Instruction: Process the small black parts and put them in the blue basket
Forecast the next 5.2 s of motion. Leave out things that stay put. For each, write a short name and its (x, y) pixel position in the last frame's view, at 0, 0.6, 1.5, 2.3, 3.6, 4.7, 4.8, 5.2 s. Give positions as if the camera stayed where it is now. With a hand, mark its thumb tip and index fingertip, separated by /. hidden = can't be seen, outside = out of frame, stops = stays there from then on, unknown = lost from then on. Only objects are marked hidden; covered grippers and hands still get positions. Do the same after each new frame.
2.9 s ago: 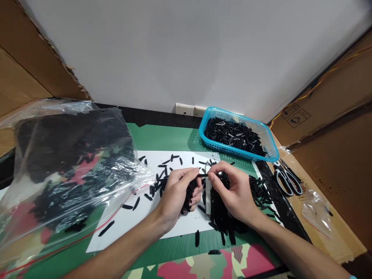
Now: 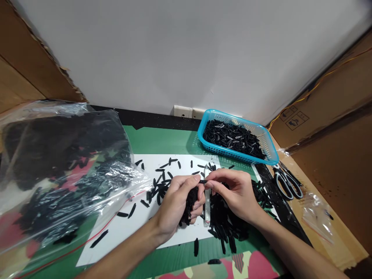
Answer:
white craft knife: (208, 200) (208, 200) (261, 157) (258, 178) (246, 165) (271, 175) (272, 184) (268, 192)
handful of small black parts: (189, 204) (188, 201) (188, 203) (199, 206) (198, 205) (193, 196) (193, 197) (195, 198)
left hand: (204, 174)/(200, 196) (202, 172)/(196, 194) (203, 174)/(195, 198) (209, 182)/(206, 208) (210, 182)/(205, 208) (210, 185)/(206, 203) (210, 186)/(206, 205) (211, 190)/(206, 207)
right hand: (206, 183)/(204, 185) (217, 183)/(200, 187) (242, 163)/(245, 163) (224, 182)/(241, 181) (228, 167)/(237, 170) (235, 176)/(238, 175) (230, 183)/(231, 181) (225, 192)/(224, 190)

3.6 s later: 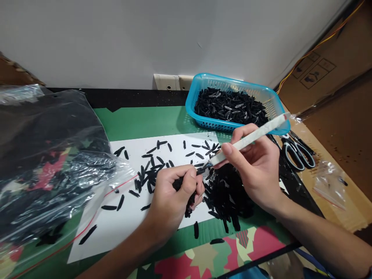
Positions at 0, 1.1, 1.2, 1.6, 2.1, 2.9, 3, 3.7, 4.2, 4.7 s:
white craft knife: (245, 142) (286, 154) (287, 166) (279, 179) (275, 200) (235, 143) (239, 140) (248, 128) (216, 146) (220, 152)
handful of small black parts: (187, 195) (180, 185) (181, 186) (184, 187) (185, 188) (186, 191) (186, 191) (187, 194) (184, 193) (178, 193)
left hand: (200, 167)/(197, 196) (200, 170)/(199, 191) (201, 172)/(199, 192) (203, 176)/(198, 196) (201, 176)/(200, 195) (201, 181)/(202, 198) (201, 181)/(202, 198) (201, 161)/(199, 188) (194, 155)/(195, 183) (190, 155)/(189, 184)
right hand: (221, 146)/(234, 149) (231, 157)/(235, 156) (224, 167)/(226, 164) (218, 180)/(217, 177) (217, 183)/(214, 190) (226, 136)/(227, 148) (226, 139)/(227, 148) (235, 140)/(237, 161) (217, 153)/(218, 163) (221, 145)/(226, 153)

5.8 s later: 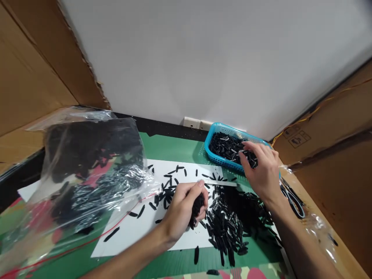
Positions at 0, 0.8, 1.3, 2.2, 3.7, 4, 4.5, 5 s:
small black part: hidden hidden (207, 196) (212, 190) (211, 190) (211, 189) hidden hidden
left hand: (207, 180)/(206, 206) (210, 184)/(208, 202) (211, 185)/(210, 205) (208, 186)/(210, 204) (207, 184)/(209, 207) (208, 184)/(209, 206) (207, 181)/(214, 202) (209, 182)/(210, 207)
right hand: (241, 157)/(240, 152) (211, 204)/(211, 203) (209, 198)/(208, 199) (217, 188)/(216, 192) (216, 191)/(215, 196) (218, 192)/(215, 196) (234, 166)/(234, 162) (215, 197)/(211, 198)

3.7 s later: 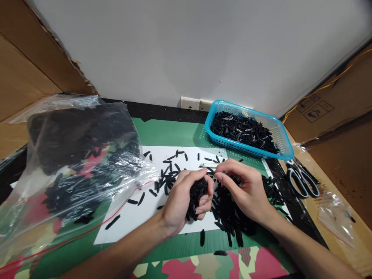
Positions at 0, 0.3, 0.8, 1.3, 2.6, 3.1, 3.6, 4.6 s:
small black part: hidden hidden hidden (209, 177) (212, 174) (213, 174) (215, 168) (213, 169)
right hand: (217, 174)/(216, 180) (220, 175)/(217, 180) (238, 145)/(237, 141) (216, 181)/(211, 182) (219, 172)/(218, 179) (219, 172)/(219, 181) (225, 168)/(226, 180) (218, 172)/(218, 180)

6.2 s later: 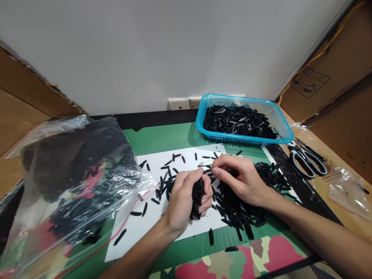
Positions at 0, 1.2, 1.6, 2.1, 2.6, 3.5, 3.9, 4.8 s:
left hand: (205, 167)/(206, 191) (198, 169)/(200, 184) (198, 165)/(198, 176) (199, 164)/(199, 178) (200, 164)/(201, 186) (202, 165)/(202, 186) (200, 168)/(200, 189) (205, 168)/(206, 189)
right hand: (213, 170)/(213, 176) (214, 159)/(206, 154) (202, 188)/(200, 192) (202, 189)/(202, 192) (213, 174)/(214, 173) (211, 171)/(212, 177) (210, 172)/(209, 177) (207, 171)/(207, 175)

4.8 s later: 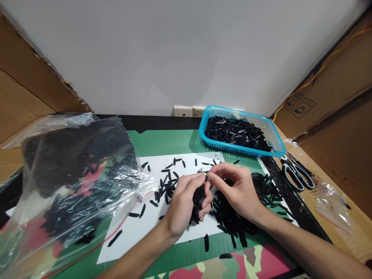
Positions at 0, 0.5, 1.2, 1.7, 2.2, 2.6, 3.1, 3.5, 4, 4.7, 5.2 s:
handful of small black parts: (198, 202) (201, 202) (201, 202) (203, 203) (200, 202) (200, 199) (201, 201) (203, 200) (206, 202) (208, 200) (203, 198)
small black part: (207, 176) (208, 174) (208, 175) (208, 175) (209, 172) (211, 178) (211, 177) (212, 178) (213, 182) (215, 181) (211, 180)
left hand: (207, 173)/(207, 193) (208, 173)/(206, 195) (208, 173)/(206, 199) (207, 175)/(207, 201) (208, 172)/(206, 197) (214, 172)/(207, 194) (210, 171)/(208, 194) (210, 173)/(209, 196) (210, 179)/(209, 202) (212, 177)/(209, 200) (207, 173)/(207, 197)
right hand: (209, 175)/(208, 180) (210, 179)/(207, 183) (206, 182)/(207, 184) (213, 179)/(209, 185) (216, 175)/(211, 179) (216, 178)/(210, 182) (215, 178)/(214, 184) (217, 183)/(214, 189) (218, 193)/(228, 206) (216, 188)/(234, 199) (216, 181)/(216, 191)

